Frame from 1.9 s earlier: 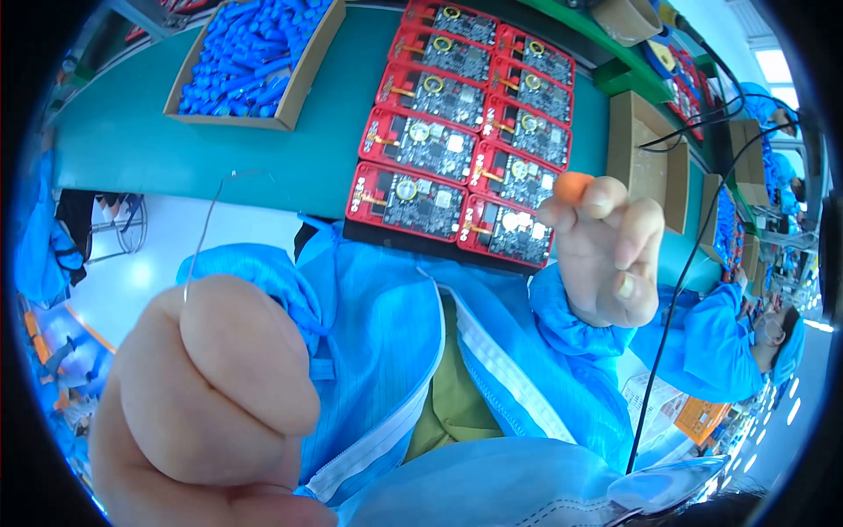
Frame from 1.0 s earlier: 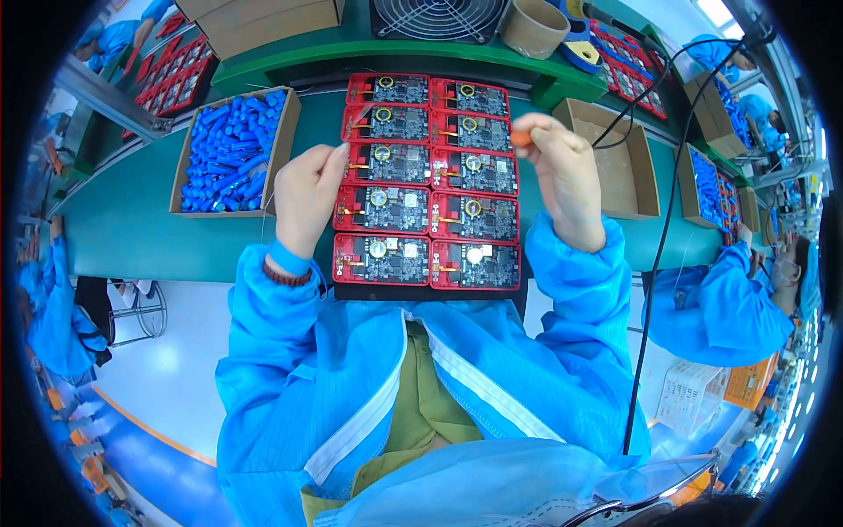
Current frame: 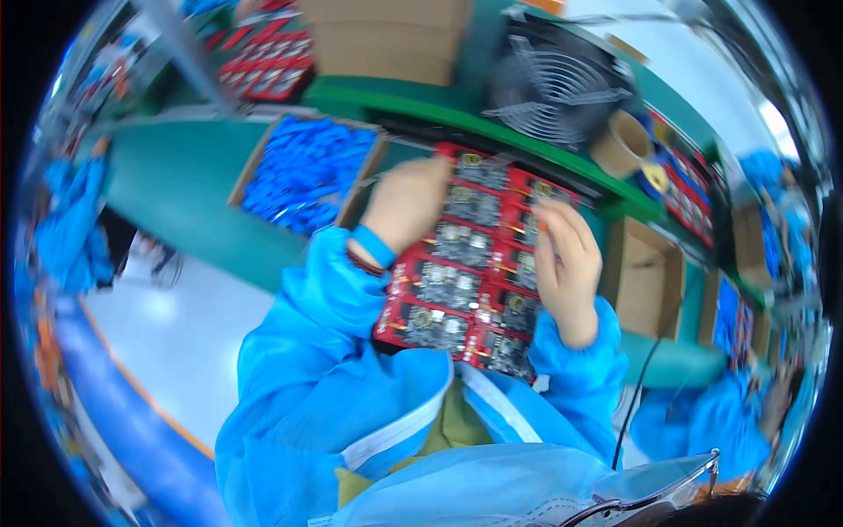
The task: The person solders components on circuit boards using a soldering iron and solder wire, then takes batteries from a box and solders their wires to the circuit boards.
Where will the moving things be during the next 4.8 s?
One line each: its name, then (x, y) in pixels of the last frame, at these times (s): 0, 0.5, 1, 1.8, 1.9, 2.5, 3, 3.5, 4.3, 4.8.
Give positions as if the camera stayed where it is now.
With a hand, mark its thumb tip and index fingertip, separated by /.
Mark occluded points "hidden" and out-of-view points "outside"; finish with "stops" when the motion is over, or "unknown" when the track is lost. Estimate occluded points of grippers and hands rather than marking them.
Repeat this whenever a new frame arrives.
soldering iron: (681, 142) (681, 142) (689, 153) (615, 327) (595, 358) (549, 388) (545, 385) stops
solder wire: (369, 180) (350, 218) (447, 198) (403, 290) (412, 307) (422, 346) (424, 346) (429, 345) (434, 345) (441, 345)
left hand: (437, 184)/(440, 170) (430, 225)/(428, 223) (422, 209)/(422, 207) (390, 295)/(391, 293) (387, 311)/(389, 309) (400, 349)/(404, 344) (401, 351)/(409, 344) (406, 350)/(414, 344) (405, 351)/(416, 345) (412, 351)/(423, 344)
right hand: (541, 233)/(538, 212) (578, 214)/(580, 210) (710, 152)/(692, 142) (635, 348)/(624, 323) (614, 377)/(598, 355) (543, 403)/(546, 385) (537, 397)/(540, 380) stops

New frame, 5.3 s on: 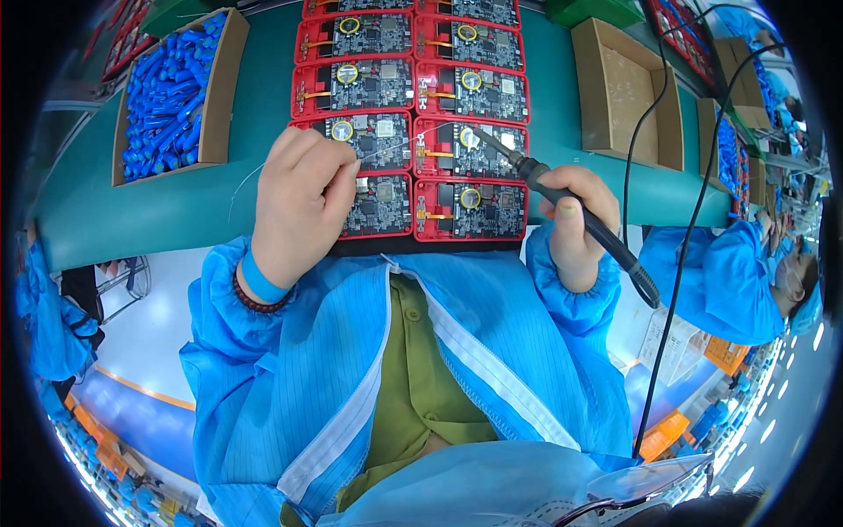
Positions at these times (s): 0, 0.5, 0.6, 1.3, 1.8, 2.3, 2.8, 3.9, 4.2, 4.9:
soldering iron: (553, 188) (537, 179) (537, 178) (535, 180) (536, 181) (559, 134) (539, 114) (545, 107) (559, 71) (536, 59)
solder wire: (379, 153) (381, 147) (382, 147) (390, 147) (392, 147) (378, 91) (396, 78) (402, 71) (402, 30) (410, 29)
left hand: (348, 167)/(347, 161) (351, 162)/(350, 156) (353, 161)/(353, 155) (357, 160)/(359, 155) (365, 161)/(365, 155) (342, 101)/(341, 98) (366, 87)/(363, 85) (374, 73)/(371, 71) (371, 37)/(368, 35) (381, 29)/(378, 30)
right hand: (550, 201)/(547, 181) (529, 188)/(530, 172) (527, 188)/(530, 172) (528, 191)/(530, 174) (526, 193)/(529, 173) (565, 145)/(554, 130) (536, 120)/(529, 107) (547, 112)/(540, 100) (563, 71)/(549, 60) (524, 48)/(516, 42)

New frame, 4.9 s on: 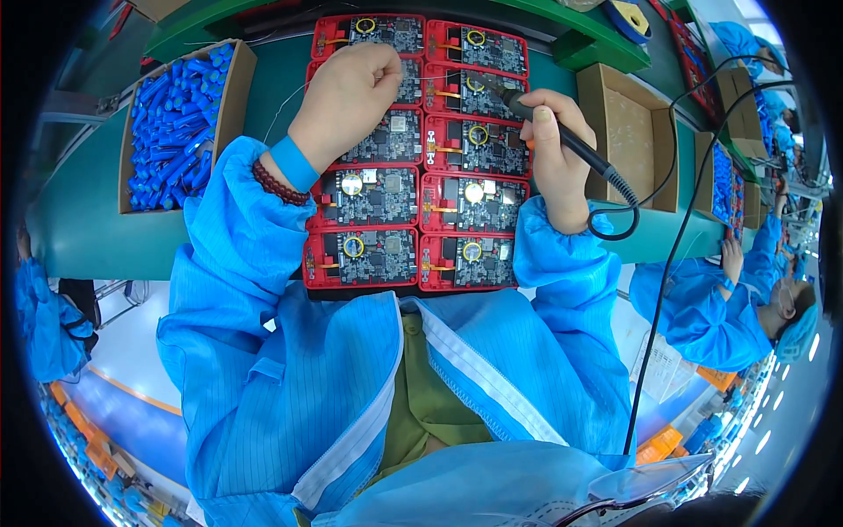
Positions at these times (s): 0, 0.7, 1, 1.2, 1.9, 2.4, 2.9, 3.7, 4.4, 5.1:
soldering iron: (543, 119) (541, 119) (560, 96) (555, 65) (545, 65) (545, 68) (548, 67) (458, 33) (448, 36) (444, 38)
solder wire: (420, 78) (429, 76) (430, 57) (432, 32) (436, 32) (438, 33) (433, 26) (331, 37) stops
left hand: (391, 77)/(389, 77) (400, 71)/(397, 70) (403, 53)/(399, 49) (406, 29)/(402, 27) (412, 29)/(408, 25) (413, 28)/(411, 25) (409, 23)/(405, 26) (303, 38)/(300, 42) unknown
right hand: (532, 107)/(524, 99) (528, 110)/(522, 101) (559, 84)/(545, 76) (546, 51)/(534, 46) (529, 49)/(519, 46) (527, 50)/(518, 47) (540, 50)/(527, 46) (419, 18)/(410, 16) (411, 22)/(402, 18) (408, 29)/(403, 25)

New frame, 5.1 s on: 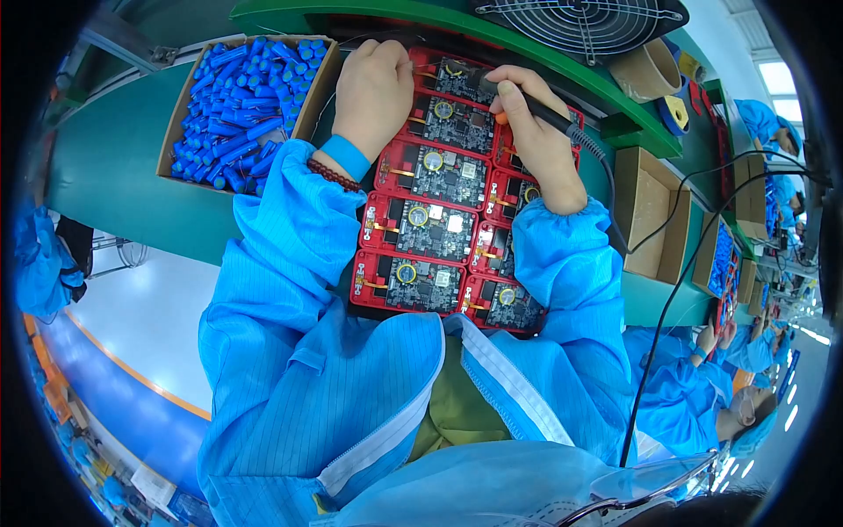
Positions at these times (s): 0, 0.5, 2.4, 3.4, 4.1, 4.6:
soldering iron: (527, 103) (549, 137) (512, 143) (511, 195) (509, 196) (521, 214)
solder wire: (424, 67) (412, 101) hidden (400, 158) (399, 164) (397, 168)
left hand: (405, 62)/(401, 66) (393, 95)/(391, 92) unknown
right hand: (499, 87)/(493, 79) (544, 126)/(528, 113) (502, 133)/(488, 122) (498, 195)/(490, 178) (502, 190)/(487, 176) (520, 227)/(511, 205)

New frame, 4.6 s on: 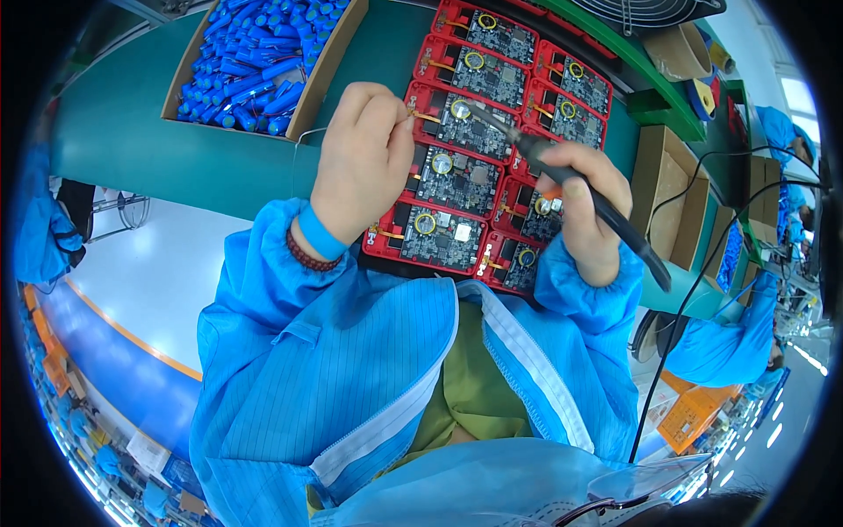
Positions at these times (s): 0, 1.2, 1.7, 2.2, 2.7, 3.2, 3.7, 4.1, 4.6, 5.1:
soldering iron: (556, 169) (520, 201) (529, 210) (511, 271) (499, 261) (498, 264) (500, 266) (498, 263) (607, 228) (634, 244)
solder wire: (424, 112) (412, 160) (416, 162) (396, 212) (397, 215) (400, 215) (403, 214) (405, 211) (345, 115) (296, 38)
left hand: (401, 121)/(398, 119) (390, 169)/(390, 162) (394, 170)/(394, 162) (374, 223)/(373, 217) (374, 227)/(375, 220) (375, 225)/(378, 219) (381, 222)/(386, 213) (384, 219)/(390, 210) (257, 155)/(267, 154) (272, 43)/(276, 35)
right hand: (555, 182)/(544, 159) (511, 215)/(507, 193) (523, 226)/(516, 202) (508, 304)/(502, 265) (492, 287)/(488, 255) (494, 291)/(488, 258) (494, 291)/(490, 258) (492, 288)/(488, 255) (638, 281)/(613, 218) (665, 287)/(636, 228)

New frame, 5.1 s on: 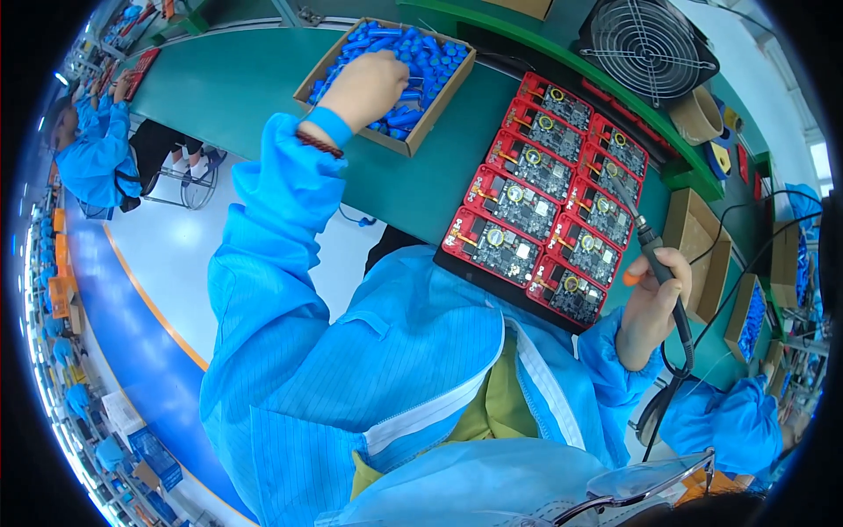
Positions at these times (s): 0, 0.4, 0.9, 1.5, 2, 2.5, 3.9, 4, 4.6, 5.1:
soldering iron: (655, 257) (654, 261) (593, 221) (611, 238) (622, 227) (623, 250) (615, 262) (628, 261) (668, 262) (639, 261)
solder wire: (415, 79) (425, 100) (443, 138) (472, 206) (469, 210) (578, 234) hidden hidden hidden hidden
blue battery with wires: hidden hidden (547, 210) (585, 230) (567, 263) (552, 289) hidden hidden hidden hidden
left hand: (397, 77)/(400, 72) (401, 86)/(403, 75) (542, 187)/(544, 183) (566, 222)/(577, 209) (574, 221)/(572, 221) (581, 253)/(582, 257) (582, 253)/(584, 249) (584, 244)/(588, 244) (602, 252)/(601, 247) (600, 258)/(602, 253)
right hand: (681, 286)/(657, 248) (677, 293)/(656, 254) (557, 258)/(581, 228) (584, 243)/(599, 221) (589, 238)/(615, 215) (594, 256)/(609, 246) (596, 268)/(614, 258) (607, 269)/(622, 259) (641, 263)/(664, 252) (612, 269)/(632, 261)

